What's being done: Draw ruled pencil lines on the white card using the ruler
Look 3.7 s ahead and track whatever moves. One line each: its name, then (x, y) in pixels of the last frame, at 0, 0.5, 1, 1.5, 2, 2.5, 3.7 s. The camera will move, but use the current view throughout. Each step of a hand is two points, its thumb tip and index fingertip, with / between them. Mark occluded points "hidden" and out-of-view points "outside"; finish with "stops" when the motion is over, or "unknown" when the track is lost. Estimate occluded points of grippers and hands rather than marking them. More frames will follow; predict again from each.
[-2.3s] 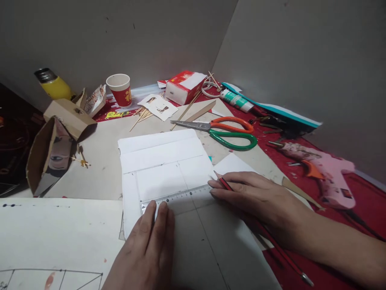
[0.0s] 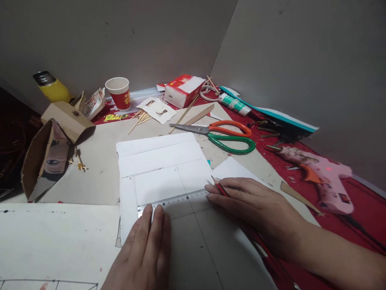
clear plastic ruler: (174, 202) (173, 202) (173, 201) (174, 203) (174, 202) (174, 202) (143, 210)
red pencil: (253, 231) (254, 232) (254, 232) (253, 231) (252, 230) hidden (166, 178)
left hand: (147, 253)/(168, 220) (148, 252)/(168, 220) (154, 253)/(168, 221) (189, 285)/(168, 219) (187, 282)/(169, 219) (184, 280)/(168, 220) outside/(171, 219)

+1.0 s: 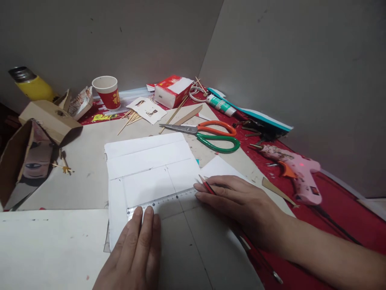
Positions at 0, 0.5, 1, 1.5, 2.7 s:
clear plastic ruler: (163, 202) (164, 203) (164, 203) (164, 203) (133, 212)
red pencil: (238, 228) (237, 227) (237, 226) hidden (155, 179)
left hand: (144, 256)/(158, 222) (179, 285)/(158, 221) (177, 283)/(159, 221) (175, 280)/(158, 221) outside/(161, 220)

